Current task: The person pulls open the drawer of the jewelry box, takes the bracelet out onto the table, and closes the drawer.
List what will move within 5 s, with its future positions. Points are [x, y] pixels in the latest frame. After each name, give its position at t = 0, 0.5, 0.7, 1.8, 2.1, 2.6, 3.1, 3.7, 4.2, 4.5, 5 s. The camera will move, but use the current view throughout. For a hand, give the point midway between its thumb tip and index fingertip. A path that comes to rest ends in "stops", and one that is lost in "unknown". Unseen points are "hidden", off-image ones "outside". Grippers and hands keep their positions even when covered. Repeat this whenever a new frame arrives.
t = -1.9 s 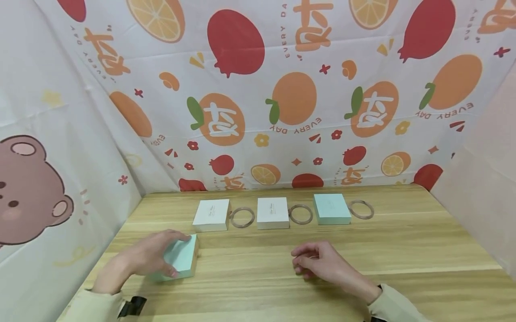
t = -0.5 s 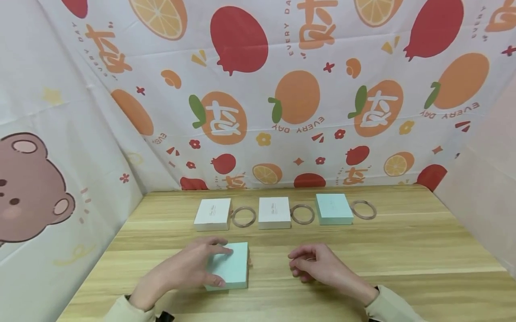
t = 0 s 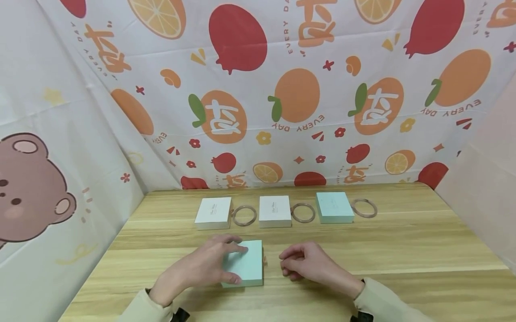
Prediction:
right hand: [267, 263] [256, 261] [254, 261] [246, 259] [241, 261] [243, 262] [246, 262] [249, 261] [252, 261] stops

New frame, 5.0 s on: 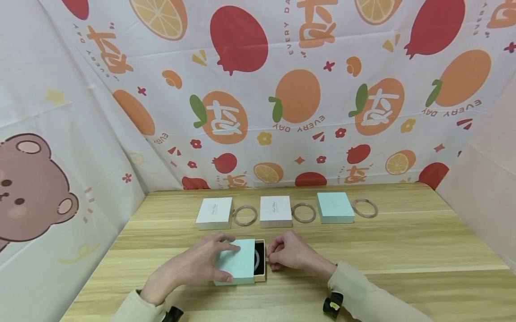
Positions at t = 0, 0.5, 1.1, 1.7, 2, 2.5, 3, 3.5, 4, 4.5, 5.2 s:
right hand: [255, 261] [256, 261] [260, 260] [265, 259] [267, 259] [269, 259] [271, 260] [273, 260] [276, 260] [276, 260] [274, 252]

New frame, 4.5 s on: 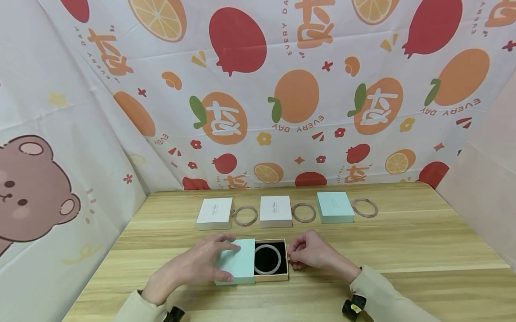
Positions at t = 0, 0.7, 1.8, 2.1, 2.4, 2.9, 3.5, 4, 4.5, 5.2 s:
right hand: [276, 259] [274, 251] [260, 253] [258, 254] [260, 252] [262, 252] [260, 249] [262, 250] [265, 248] [272, 248]

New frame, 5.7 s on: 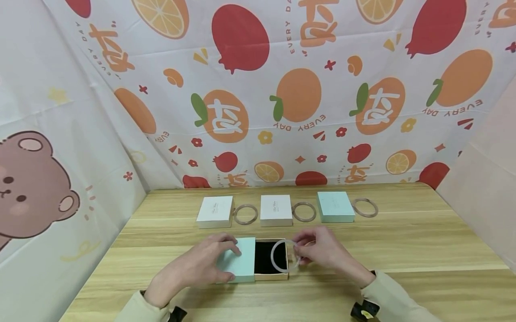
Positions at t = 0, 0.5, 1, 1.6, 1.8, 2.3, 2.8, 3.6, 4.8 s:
pale translucent bangle bracelet: [285, 256] [292, 255] [303, 253] [312, 254] [313, 254] [312, 255] [311, 255] [310, 256] hidden
right hand: [279, 246] [286, 245] [297, 243] [307, 246] [307, 246] [307, 249] [307, 251] [293, 249] [276, 254]

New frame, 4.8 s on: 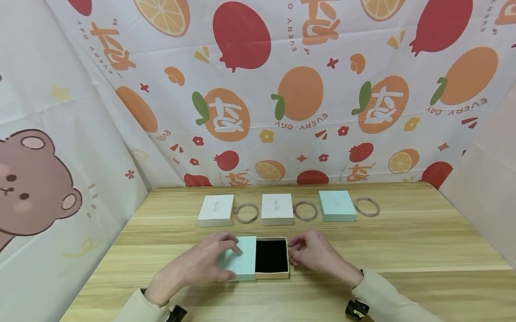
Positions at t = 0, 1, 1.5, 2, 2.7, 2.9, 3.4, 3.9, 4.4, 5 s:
right hand: [277, 254] [273, 252] [272, 252] [270, 252] [267, 252] [267, 252] [264, 253] [263, 253] stops

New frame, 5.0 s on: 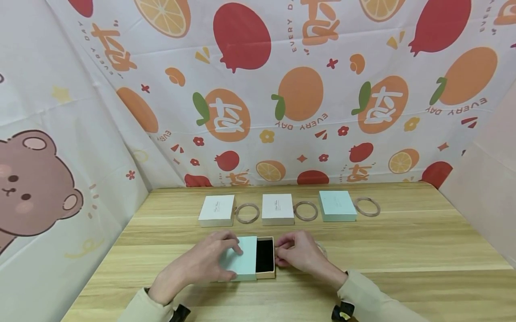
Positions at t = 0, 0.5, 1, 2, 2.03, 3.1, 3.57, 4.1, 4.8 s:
right hand: [261, 252] [260, 251] [260, 251] [258, 253] [258, 253] [251, 256] [249, 258] [245, 260] [243, 258]

